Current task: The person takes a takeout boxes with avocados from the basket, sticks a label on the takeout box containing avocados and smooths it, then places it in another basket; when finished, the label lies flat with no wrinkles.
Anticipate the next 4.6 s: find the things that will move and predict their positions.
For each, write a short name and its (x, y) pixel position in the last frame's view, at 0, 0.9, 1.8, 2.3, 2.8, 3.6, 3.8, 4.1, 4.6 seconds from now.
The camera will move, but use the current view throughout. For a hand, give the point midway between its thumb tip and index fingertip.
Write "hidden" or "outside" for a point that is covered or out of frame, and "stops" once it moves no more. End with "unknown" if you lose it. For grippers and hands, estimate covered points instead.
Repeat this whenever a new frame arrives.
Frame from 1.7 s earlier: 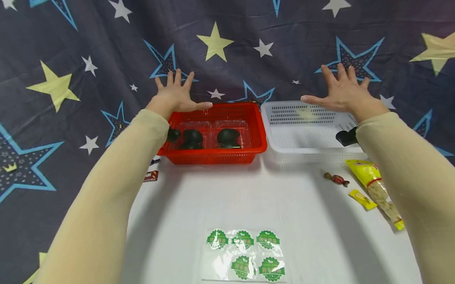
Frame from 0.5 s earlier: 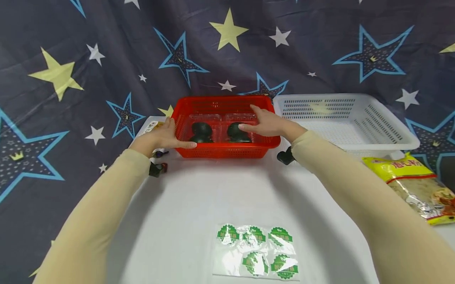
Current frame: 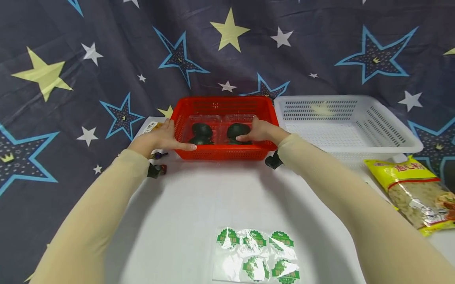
clear takeout box with avocados: (239, 132) (238, 129) (246, 122) (259, 102) (263, 168) (257, 189) stops
right hand: (253, 128) (251, 120) (256, 109) (281, 92) (289, 161) (277, 186) stops

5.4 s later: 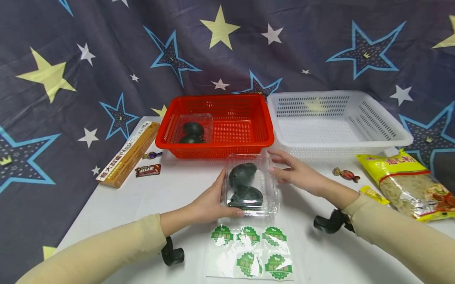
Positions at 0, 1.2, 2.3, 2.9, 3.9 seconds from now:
left hand: (241, 188) (233, 180) (229, 167) (230, 181) (231, 181)
right hand: (274, 163) (285, 175) stops

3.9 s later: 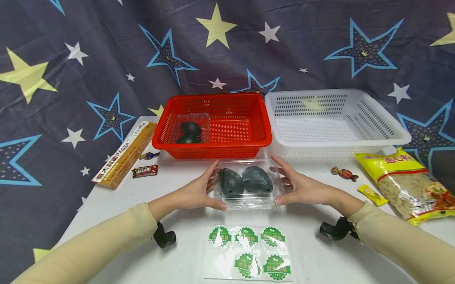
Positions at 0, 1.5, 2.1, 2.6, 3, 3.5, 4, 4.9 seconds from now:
round green label sticker: (220, 236) (220, 236) (218, 240) (241, 197) (260, 163) (248, 169) (245, 174) (244, 175)
left hand: (228, 182) (229, 275) (229, 276) (228, 277) (229, 250) (230, 182) (232, 179) unknown

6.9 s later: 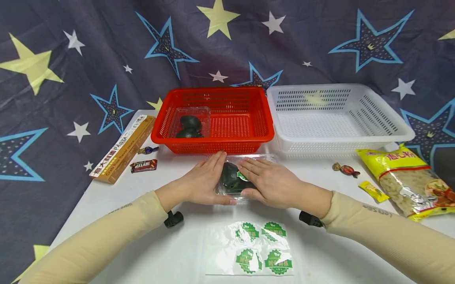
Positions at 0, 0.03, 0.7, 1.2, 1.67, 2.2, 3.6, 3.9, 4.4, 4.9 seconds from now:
right hand: (246, 181) (247, 181) (261, 182) (266, 193) (254, 194) (242, 188) (253, 191) unknown

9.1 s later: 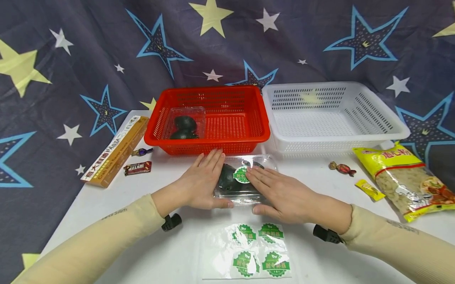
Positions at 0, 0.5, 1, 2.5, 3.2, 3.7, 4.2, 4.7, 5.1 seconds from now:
right hand: (256, 193) (253, 199) (242, 198) (254, 192) (262, 198) (253, 197) (237, 188) (245, 193) (258, 199)

